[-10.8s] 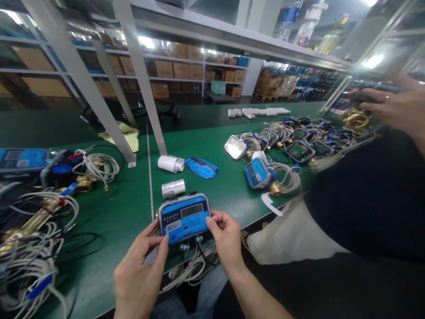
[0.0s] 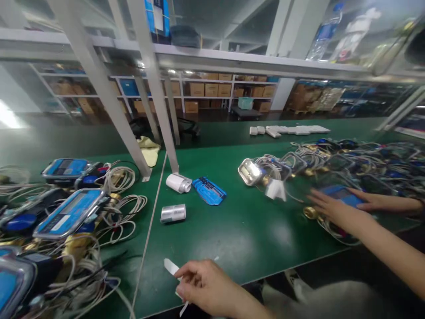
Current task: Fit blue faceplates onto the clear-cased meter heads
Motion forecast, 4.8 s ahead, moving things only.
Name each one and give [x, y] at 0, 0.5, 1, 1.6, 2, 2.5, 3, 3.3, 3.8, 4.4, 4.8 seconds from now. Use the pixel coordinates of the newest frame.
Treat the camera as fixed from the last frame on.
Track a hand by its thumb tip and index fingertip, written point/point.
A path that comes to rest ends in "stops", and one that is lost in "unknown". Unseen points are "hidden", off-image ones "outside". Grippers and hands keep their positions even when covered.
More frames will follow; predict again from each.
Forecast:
clear-cased meter with brass pipe and cables: [250, 172] [250, 172] [250, 172] [250, 172] [249, 173] [250, 127] [330, 11] [342, 116] [214, 262] [194, 250] [214, 229]
white backing paper strip: [174, 270] [171, 279] stops
right hand: [175, 289]/[169, 280] [196, 242]/[194, 240] [195, 195]/[199, 182] [225, 174]/[228, 166] [239, 162]/[244, 162] [255, 117]/[263, 122] outside/[349, 3] outside/[375, 84] [230, 268]/[242, 258] [217, 272]/[221, 254] [236, 232]/[233, 232]

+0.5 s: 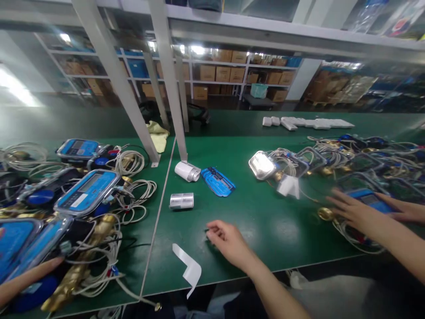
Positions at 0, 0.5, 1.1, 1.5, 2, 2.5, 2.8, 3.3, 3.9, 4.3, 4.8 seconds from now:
clear-cased meter with brass pipe and cables: [262, 165] [262, 165] [262, 165] [263, 167] [273, 115] outside outside [226, 255] [206, 240] [228, 222] [209, 227]
right hand: [208, 232]/[204, 229] [206, 185]/[211, 172] [238, 166]/[242, 158] [254, 154]/[260, 155] [280, 104]/[288, 111] outside unknown

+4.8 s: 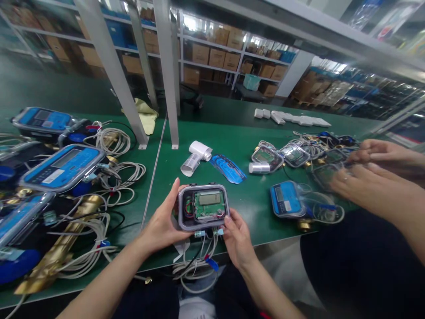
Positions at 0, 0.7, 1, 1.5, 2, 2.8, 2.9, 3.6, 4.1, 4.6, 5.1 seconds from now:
clear-cased meter with brass pipe and cables: [203, 207] [222, 194] [220, 194] [202, 221] stops
silver label roll: [191, 165] [191, 165] [191, 165] [191, 165] [197, 166] [204, 170] [203, 167] [201, 164] [204, 169] [205, 173] [203, 175]
left hand: [194, 226]/[174, 177] [224, 214]/[186, 155] [220, 214]/[185, 157] [170, 197]/[164, 171] [196, 167]/[192, 160] [203, 171]/[201, 161] [203, 168]/[202, 164] [202, 168]/[198, 157] [202, 174]/[206, 173] [204, 176]/[209, 175] [206, 177]/[208, 173]
right hand: [225, 216]/[223, 207] [239, 198]/[236, 198] [238, 199]/[236, 200] [231, 209]/[220, 206] [232, 196]/[228, 199] [210, 170]/[212, 169] [211, 169]/[213, 168] [208, 170]/[210, 170] [205, 168]/[205, 164] [205, 168]/[207, 170] [206, 166]/[201, 167]

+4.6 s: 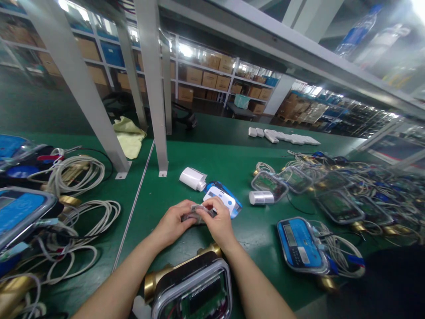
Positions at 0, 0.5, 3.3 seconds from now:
silver label roll: [199, 213] [196, 215] [205, 226]
left hand: [197, 218]/[203, 215] [200, 221]/[202, 211] [255, 304]/[244, 259]
right hand: [199, 207]/[201, 210] [200, 205]/[194, 206] outside/[304, 303]

